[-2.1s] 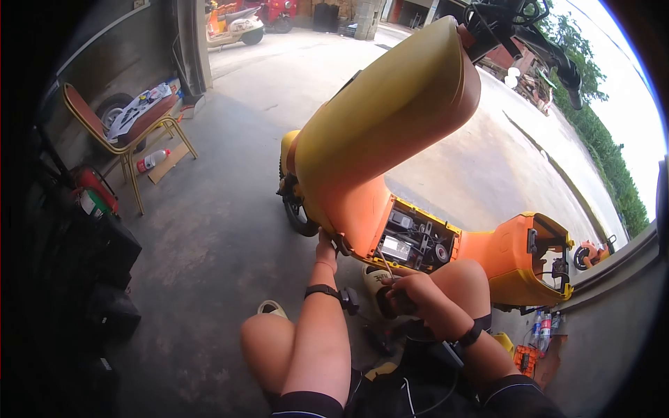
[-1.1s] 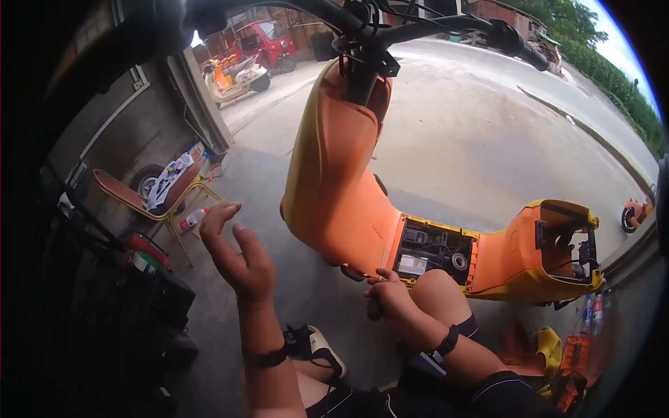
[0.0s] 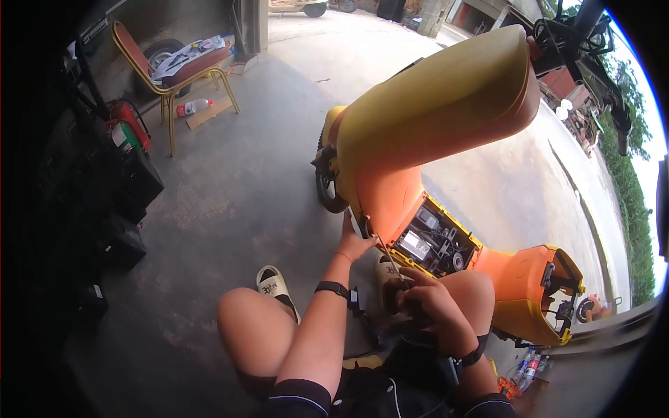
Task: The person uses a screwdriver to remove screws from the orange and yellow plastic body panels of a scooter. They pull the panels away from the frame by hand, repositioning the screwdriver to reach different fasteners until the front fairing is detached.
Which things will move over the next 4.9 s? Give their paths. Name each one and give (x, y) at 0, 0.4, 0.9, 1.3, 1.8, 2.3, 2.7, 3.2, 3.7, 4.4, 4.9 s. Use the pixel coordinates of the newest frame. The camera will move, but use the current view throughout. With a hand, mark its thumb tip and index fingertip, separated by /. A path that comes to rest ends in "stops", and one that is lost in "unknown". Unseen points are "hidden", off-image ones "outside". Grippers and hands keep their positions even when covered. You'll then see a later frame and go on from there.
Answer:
long screwdriver with black handle: (400, 275) (414, 274) (398, 274) (389, 272) (371, 281) (364, 281) (363, 279) (362, 278) (363, 282) stops
left hand: (376, 239)/(348, 207) (379, 228)/(351, 200) (378, 228)/(352, 201) (379, 228)/(352, 200) (381, 229)/(353, 201) (380, 228)/(353, 202) (380, 229)/(351, 204) (378, 230)/(350, 204) (372, 240)/(353, 201) (367, 238)/(352, 201) (358, 217)/(356, 205)
right hand: (407, 297)/(400, 271) (420, 291)/(413, 268) (408, 294)/(400, 271) (396, 294)/(390, 270) (365, 301)/(375, 277) (356, 301)/(367, 277) (355, 302)/(362, 280) (353, 304)/(364, 281) (352, 300)/(355, 285) stops

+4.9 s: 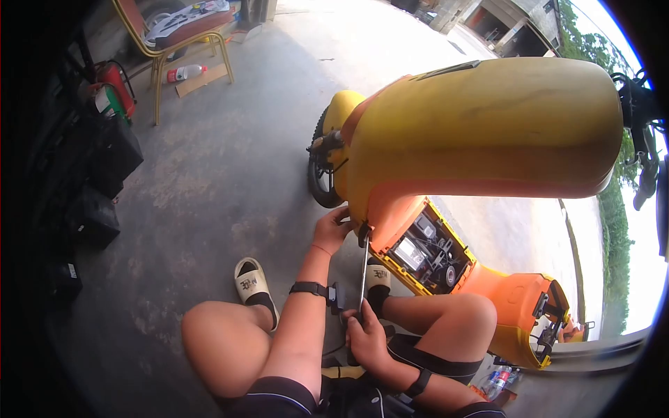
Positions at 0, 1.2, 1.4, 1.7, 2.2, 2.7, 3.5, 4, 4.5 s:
long screwdriver with black handle: (362, 299) (365, 301) (371, 299) (377, 306) (403, 300) (361, 297) (342, 291) (345, 295) (438, 304)
right hand: (350, 320)/(354, 301) (356, 321)/(366, 298) (363, 319)/(366, 301) (370, 328)/(371, 315) (405, 330)/(400, 301) (350, 323)/(355, 305) (327, 307)/(340, 283) (330, 307)/(343, 283) (437, 329)/(432, 302)

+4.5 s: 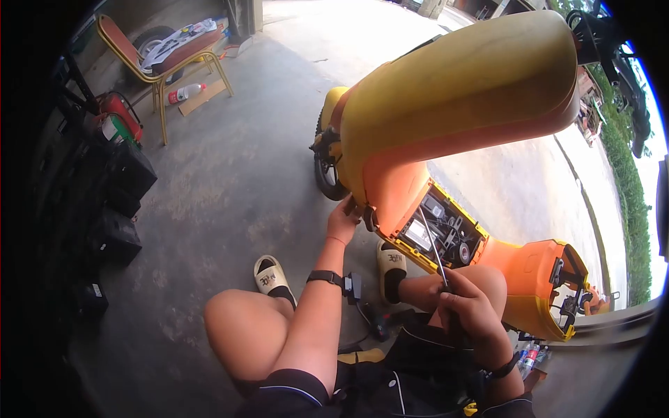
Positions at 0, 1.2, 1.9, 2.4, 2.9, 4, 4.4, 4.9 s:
long screwdriver with black handle: (442, 272) (430, 222) (412, 225) (404, 218) (402, 217) (460, 231) (459, 224) (455, 228)
left hand: (363, 204)/(356, 192) (368, 211)/(358, 192) (379, 214)/(366, 203) (374, 206)/(366, 203) (371, 208)/(365, 204) (391, 203)/(349, 172) stops
right hand: (443, 297)/(437, 271) (420, 226)/(418, 212) (413, 212)/(409, 198) (407, 205)/(398, 192) (403, 203)/(398, 189) (450, 233)/(454, 219) (445, 231)/(452, 216) (446, 229)/(448, 219)

